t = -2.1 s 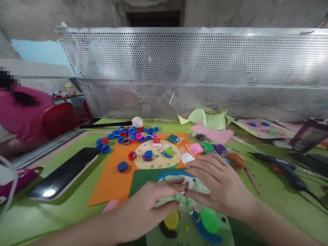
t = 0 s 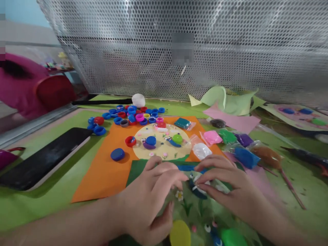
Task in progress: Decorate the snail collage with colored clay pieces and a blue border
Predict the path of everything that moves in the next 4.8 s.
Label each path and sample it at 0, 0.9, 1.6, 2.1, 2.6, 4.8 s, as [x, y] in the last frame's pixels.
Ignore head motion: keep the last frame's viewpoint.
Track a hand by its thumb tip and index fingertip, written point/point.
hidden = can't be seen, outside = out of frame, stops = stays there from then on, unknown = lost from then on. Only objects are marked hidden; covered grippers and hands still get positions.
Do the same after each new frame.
left hand: [166, 206]/[190, 185] [197, 215]/[196, 176] [189, 211]/[194, 176] [193, 216]/[197, 182] [191, 215]/[199, 181] [190, 213]/[203, 182]
right hand: [201, 180]/[198, 186] [204, 185]/[198, 187] [208, 189]/[202, 191] stops

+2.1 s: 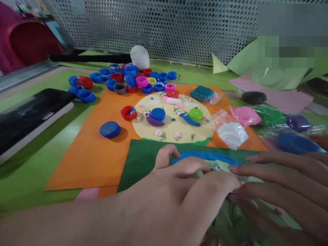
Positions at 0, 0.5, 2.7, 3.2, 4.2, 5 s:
left hand: outside/[234, 182] [230, 242]/[239, 183] [226, 236]/[249, 186] [200, 227]/[242, 177] [208, 235]/[251, 190] [202, 220]/[271, 205]

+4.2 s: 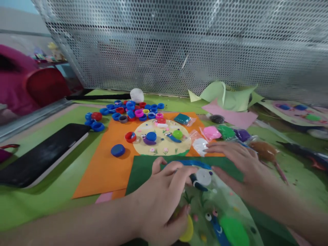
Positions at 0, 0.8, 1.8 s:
left hand: [183, 208]/[200, 174] [180, 200]/[204, 178] [177, 195]/[199, 178]
right hand: [214, 167]/[207, 152] [304, 129]/[284, 128] unknown

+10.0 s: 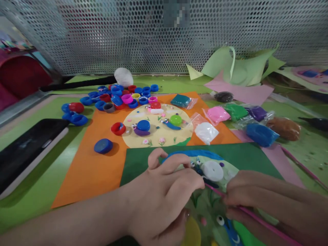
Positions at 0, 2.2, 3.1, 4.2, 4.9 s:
bag of pink clay: [217, 115] [217, 115] [217, 115] [212, 114] [176, 150]
pink plastic sculpting tool: [247, 213] [253, 172] stops
left hand: [181, 210]/[203, 194] [170, 186]/[188, 165] [181, 185]/[185, 154] [197, 226]/[194, 159] [160, 154]/[164, 169]
right hand: [233, 205]/[225, 212] [248, 147]/[232, 148] [256, 138]/[241, 140] [222, 116]/[207, 102] [186, 167]/[169, 147]

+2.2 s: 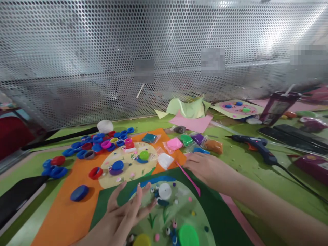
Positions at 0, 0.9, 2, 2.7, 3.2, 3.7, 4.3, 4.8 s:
bag of pink clay: [174, 144] [174, 144] [171, 147] [125, 182] [104, 188] [110, 196] [142, 202] [141, 206]
left hand: [139, 218]/[148, 193] [144, 212]/[145, 184] [143, 235]/[133, 184] [116, 186]/[122, 198] [104, 196]/[101, 213] [103, 206]/[99, 221] [118, 210]/[101, 200] [126, 206]/[86, 166]
right hand: [192, 168]/[185, 170] [195, 160]/[189, 163] [178, 147]/[166, 138] [132, 192]/[121, 181] [108, 207]/[114, 213] [117, 191]/[135, 200] [148, 201]/[133, 191] [142, 206]/[132, 195]

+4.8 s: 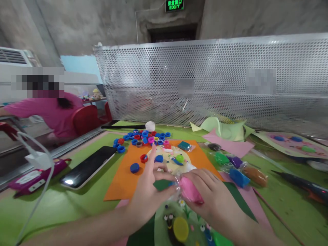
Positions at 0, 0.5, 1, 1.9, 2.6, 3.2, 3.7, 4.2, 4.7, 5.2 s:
bag of pink clay: [190, 189] [190, 186] [196, 165] [191, 180] [199, 169] [199, 179] [197, 201] [220, 172] [224, 184] [221, 182]
small pinch of pink clay: hidden hidden [175, 168] [178, 180] hidden hidden hidden [176, 177] stops
left hand: [179, 183]/[153, 147] [177, 178]/[159, 148] [173, 164]/[170, 155] [175, 179]/[168, 148] [165, 156]/[154, 139] [183, 196]/[178, 191] [178, 194]/[170, 211] [176, 180]/[179, 172] [176, 181]/[176, 170] [175, 177]/[177, 176]
right hand: [187, 191]/[182, 179] [189, 188]/[184, 174] [194, 166]/[192, 163] [190, 186]/[184, 170] [191, 176]/[190, 165] [191, 177]/[193, 182] [188, 185]/[186, 200] [217, 154]/[224, 169] [217, 167]/[214, 172] [215, 168]/[213, 168]

